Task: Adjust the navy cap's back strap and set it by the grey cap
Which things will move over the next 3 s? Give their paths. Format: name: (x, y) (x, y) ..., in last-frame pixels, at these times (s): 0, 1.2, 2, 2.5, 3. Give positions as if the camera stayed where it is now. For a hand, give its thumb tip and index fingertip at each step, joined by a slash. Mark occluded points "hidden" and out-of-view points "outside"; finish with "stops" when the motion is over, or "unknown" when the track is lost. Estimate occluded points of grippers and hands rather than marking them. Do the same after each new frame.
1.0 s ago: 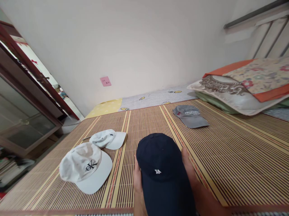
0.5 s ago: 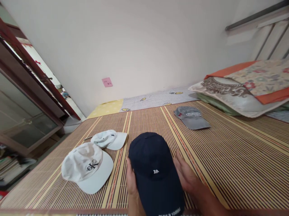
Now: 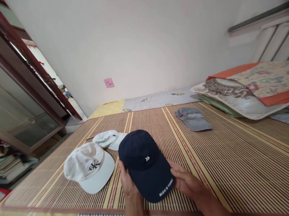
navy baseball cap: (146, 163) (154, 154) (167, 108) (167, 114) hidden
left hand: (121, 160)/(129, 150) (139, 158)/(142, 150) (155, 159)/(158, 160) stops
right hand: (170, 170)/(161, 160) (180, 158)/(171, 150) (176, 117)/(178, 114) (177, 118)/(176, 119) unknown

